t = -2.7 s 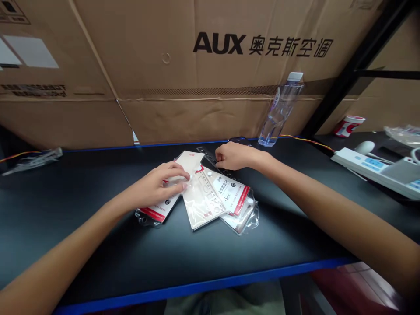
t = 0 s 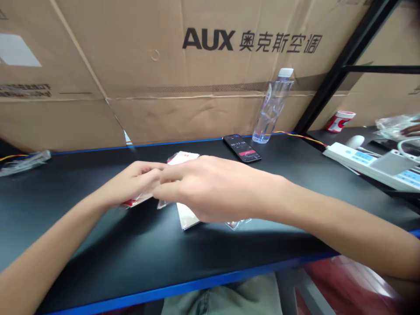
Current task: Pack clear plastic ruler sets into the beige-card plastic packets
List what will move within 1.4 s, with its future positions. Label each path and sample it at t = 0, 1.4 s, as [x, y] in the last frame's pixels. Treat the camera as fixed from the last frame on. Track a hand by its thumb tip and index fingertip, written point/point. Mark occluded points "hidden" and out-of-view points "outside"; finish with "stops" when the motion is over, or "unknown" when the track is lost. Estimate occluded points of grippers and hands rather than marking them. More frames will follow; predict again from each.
right hand: [193, 189]/[177, 205] [171, 182]/[175, 186]

